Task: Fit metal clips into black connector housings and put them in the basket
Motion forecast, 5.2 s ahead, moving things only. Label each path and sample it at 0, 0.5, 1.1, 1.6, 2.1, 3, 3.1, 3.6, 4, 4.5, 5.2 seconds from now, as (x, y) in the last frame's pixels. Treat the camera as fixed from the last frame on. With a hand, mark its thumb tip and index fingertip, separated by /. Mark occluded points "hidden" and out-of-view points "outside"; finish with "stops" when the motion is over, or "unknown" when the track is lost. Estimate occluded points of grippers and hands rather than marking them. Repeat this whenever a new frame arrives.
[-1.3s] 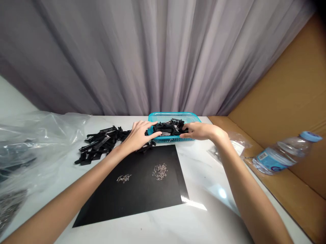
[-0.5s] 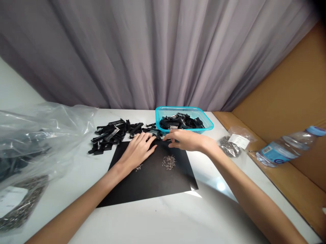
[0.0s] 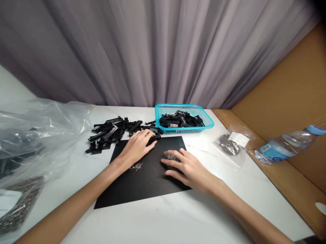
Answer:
black connector housing: (151, 140) (151, 145) (149, 157) (148, 159) (147, 170) (148, 170) (151, 172) (158, 172) (156, 170) stops
left hand: (155, 140)/(156, 137) (155, 147)/(154, 144) (154, 161)/(149, 148) (152, 163)/(154, 149) (151, 162)/(151, 155) (154, 173)/(159, 177) (156, 178)/(161, 178) (161, 191)/(158, 159) (162, 185)/(159, 157) (162, 184)/(152, 160) (153, 168)/(158, 158)
right hand: (168, 173)/(163, 162) (160, 186)/(156, 172) (172, 169)/(168, 171) (173, 179)/(163, 179) (172, 173)/(165, 169) (177, 161)/(176, 164) (179, 160)/(177, 163) (174, 170)/(172, 170) (172, 170)/(169, 171) (163, 162)/(163, 164) (164, 168)/(165, 167)

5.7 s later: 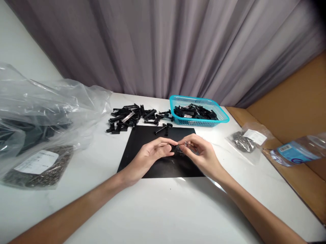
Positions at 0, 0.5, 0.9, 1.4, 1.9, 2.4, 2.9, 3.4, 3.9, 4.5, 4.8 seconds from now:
black connector housing: (173, 149) (169, 150) (169, 150) (170, 151) (171, 152) (173, 156) (174, 155) (172, 155) (171, 156) stops
thin metal tool: hidden hidden hidden hidden hidden hidden hidden hidden (181, 149) (179, 152) (187, 145)
left hand: (172, 146)/(178, 144) (175, 165)/(173, 136) (173, 164)/(172, 137) (173, 165)/(173, 137) (174, 167)/(173, 138) (177, 172)/(176, 143) (178, 169)/(176, 145) (177, 168)/(173, 146) (175, 169)/(171, 147) stops
right hand: (182, 146)/(178, 145) (179, 150)/(178, 151) (178, 155)/(177, 157) (179, 153)/(177, 153) (184, 150)/(181, 152) (184, 149)/(181, 150) (181, 146)/(179, 147) (174, 145)/(174, 147) (174, 147)/(172, 147) (172, 151)/(171, 153) (189, 136)/(178, 139)

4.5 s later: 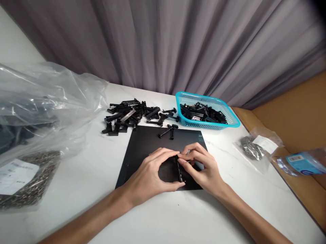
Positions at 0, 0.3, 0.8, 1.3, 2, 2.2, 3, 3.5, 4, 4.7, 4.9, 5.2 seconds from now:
black connector housing: (179, 169) (179, 166) (179, 166) (178, 168) (180, 168) (174, 157) (157, 136) (163, 143) (169, 150) (170, 153) (170, 153) (172, 155)
thin metal tool: (190, 161) (199, 154) (195, 153) (191, 155) (200, 155) (201, 149) (168, 166) (187, 162) (191, 162) (185, 162) stops
left hand: (182, 183)/(181, 156) (182, 181)/(182, 153) (180, 181)/(181, 154) (180, 183)/(181, 157) (182, 182)/(182, 156) (178, 169)/(175, 144) (162, 143)/(155, 127) (169, 153)/(164, 131) (173, 162)/(173, 137) (172, 165)/(174, 140) (172, 164)/(175, 140) (171, 165)/(177, 143)
right hand: (182, 160)/(180, 162) (203, 144)/(189, 145) (194, 152)/(194, 153) (188, 155)/(188, 157) (195, 153)/(191, 158) (202, 151)/(194, 158) (162, 170)/(158, 156) (181, 155)/(174, 153) (183, 155)/(178, 156) (179, 164)/(176, 158) (181, 163)/(179, 165) (180, 164)/(178, 162)

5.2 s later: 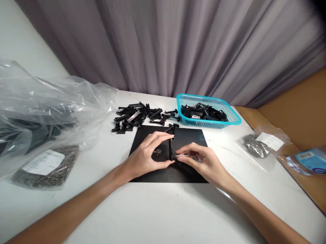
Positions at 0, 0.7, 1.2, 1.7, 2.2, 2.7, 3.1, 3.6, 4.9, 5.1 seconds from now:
black connector housing: (171, 149) (170, 149) (173, 155) (175, 157) (174, 160) (170, 148) (169, 149) (168, 150) (166, 144) (177, 139)
thin metal tool: (184, 156) (179, 160) (182, 163) (185, 164) (185, 166) (188, 154) (186, 155) (184, 157) hidden hidden
left hand: (170, 159)/(174, 138) (169, 156)/(175, 138) (171, 161)/(181, 145) (172, 164)/(183, 147) (173, 165)/(183, 148) (172, 161)/(175, 136) (169, 162)/(173, 138) (170, 160)/(171, 139) (166, 150)/(167, 135) (173, 155)/(168, 127)
right hand: (178, 157)/(176, 155) (178, 161)/(173, 163) (174, 170)/(176, 169) (176, 170)/(176, 171) (175, 171)/(178, 172) (191, 146)/(180, 149) (183, 155)/(180, 159) (182, 157)/(176, 160) (170, 155)/(169, 154) (187, 135)/(183, 136)

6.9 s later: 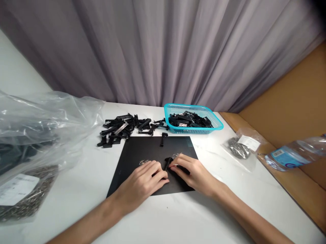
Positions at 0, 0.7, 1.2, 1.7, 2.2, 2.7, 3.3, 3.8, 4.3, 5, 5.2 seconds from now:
black connector housing: (167, 164) (165, 169) (162, 166) (162, 166) (162, 167) (162, 166) (162, 167) (164, 170) (164, 173) stops
thin metal tool: (175, 165) (179, 165) (179, 164) (181, 165) (183, 164) (184, 167) (182, 164) stops
left hand: (166, 177)/(166, 181) (166, 179)/(166, 158) (165, 179)/(163, 154) (164, 177)/(165, 154) (165, 177)/(165, 153) (163, 174)/(166, 153) (163, 175)/(166, 153) (167, 182)/(168, 156) (167, 186)/(167, 152) (168, 190)/(168, 162) (168, 188)/(168, 161)
right hand: (173, 167)/(169, 170) (174, 167)/(171, 169) (173, 168)/(171, 168) (171, 170)/(170, 170) (171, 168)/(172, 169) (170, 171)/(170, 173) (172, 168)/(173, 170) (176, 166)/(172, 167) (178, 162)/(175, 162) (178, 164)/(175, 166) (178, 164)/(173, 165)

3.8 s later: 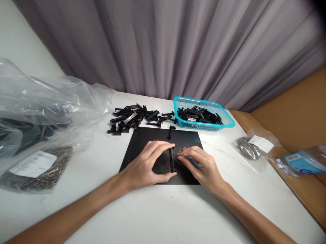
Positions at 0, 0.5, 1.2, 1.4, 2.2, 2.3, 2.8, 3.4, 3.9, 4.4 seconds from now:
black connector housing: (172, 160) (172, 163) (172, 164) (172, 163) (172, 163) (174, 163) (174, 163) (173, 166) stops
left hand: (172, 172)/(175, 147) (172, 176)/(174, 143) (173, 179)/(174, 153) (172, 177)/(174, 152) (173, 177)/(175, 150) (173, 177)/(175, 151) (175, 179)/(175, 152) (173, 179)/(176, 153) (172, 178)/(174, 153) (173, 182)/(175, 156)
right hand: (182, 158)/(178, 158) (185, 155)/(181, 154) (184, 156)/(180, 158) (184, 156)/(180, 157) (181, 154)/(179, 155) (180, 154)/(178, 155) (179, 153)/(177, 155) (181, 157)/(175, 158) (180, 155)/(176, 155) (176, 155)/(176, 156)

